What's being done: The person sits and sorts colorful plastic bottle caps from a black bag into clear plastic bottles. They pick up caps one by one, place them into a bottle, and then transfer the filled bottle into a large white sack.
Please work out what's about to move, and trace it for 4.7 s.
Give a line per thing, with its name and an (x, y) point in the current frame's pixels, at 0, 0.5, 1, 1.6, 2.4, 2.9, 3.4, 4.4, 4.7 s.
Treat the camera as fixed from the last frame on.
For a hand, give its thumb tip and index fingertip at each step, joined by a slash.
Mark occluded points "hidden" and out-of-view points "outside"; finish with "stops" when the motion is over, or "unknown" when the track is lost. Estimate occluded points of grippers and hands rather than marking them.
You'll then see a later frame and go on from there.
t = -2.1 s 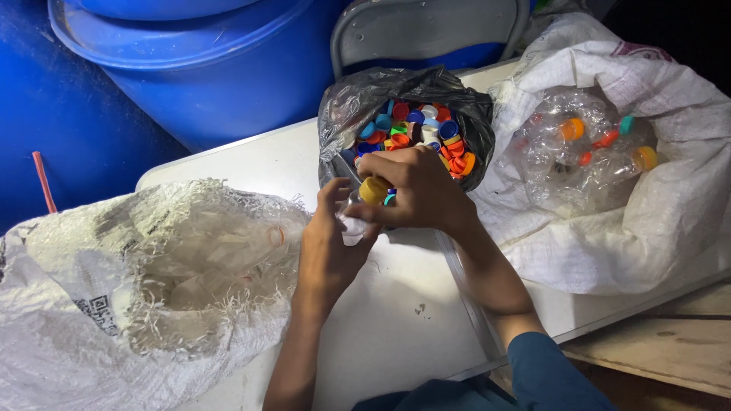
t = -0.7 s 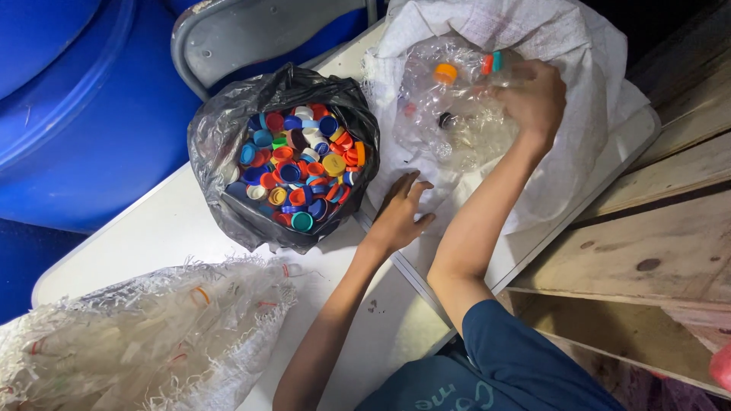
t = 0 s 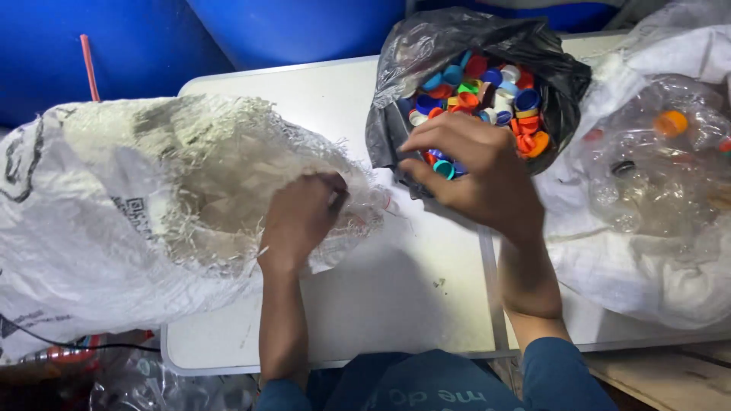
clear plastic bottle with orange neck ring: hidden hidden hidden (303, 188) (418, 155) (429, 149) (405, 156) (397, 158) (378, 151)
frayed white woven sack with black print: (160, 211) (123, 217) (158, 217) (165, 212) stops
left hand: (347, 200)/(344, 195) (269, 174)/(265, 143) (287, 180)/(279, 152) (308, 172)/(303, 163) (433, 191)/(409, 117) (427, 180)/(421, 117) (398, 184)/(397, 126) (401, 192)/(403, 126) (381, 186)/(383, 119)
right hand: (403, 167)/(410, 145) (313, 198)/(299, 163) (308, 207)/(295, 172) (304, 213)/(296, 161) (447, 158)/(443, 101) (500, 145)/(518, 103) (500, 135)/(486, 145) (426, 196)/(416, 134) (433, 148)/(436, 112)

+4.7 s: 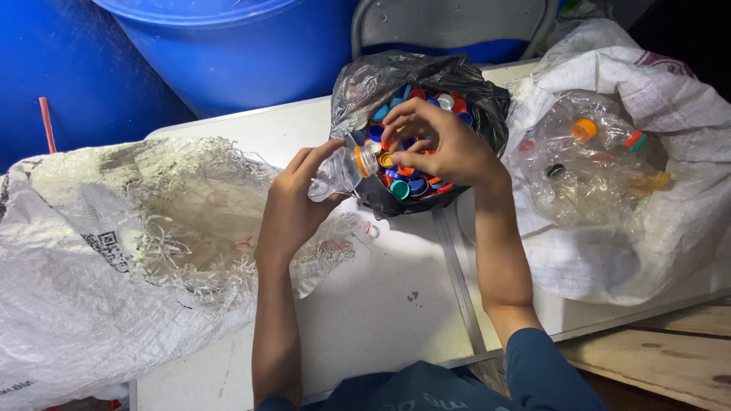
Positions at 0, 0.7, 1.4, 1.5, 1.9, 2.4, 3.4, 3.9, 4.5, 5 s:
clear plastic bottle with orange neck ring: (343, 169) (331, 171) (370, 161) (380, 147) (379, 161) (368, 163) (355, 163) (362, 185) (365, 187) (363, 181)
yellow bottle cap: (451, 154) (451, 154) (451, 154) (451, 154) (451, 154) (451, 154) (433, 137) (398, 174) (398, 172) (393, 163)
left hand: (350, 201)/(344, 139) (340, 199)/(331, 140) (335, 231)/(336, 161) (322, 237)/(329, 167) (375, 206)/(339, 121) (362, 197)/(352, 146) (365, 192)/(340, 139) (375, 210)/(362, 155) (375, 216)/(365, 169) (373, 203)/(362, 154)
right hand: (392, 162)/(390, 130) (395, 248)/(374, 227) (385, 177)/(378, 146) (397, 164)/(392, 133) (398, 184)/(398, 140) (440, 177)/(440, 95) (425, 152)/(434, 121) (399, 201)/(382, 162) (386, 206)/(387, 159) (373, 170)/(397, 159)

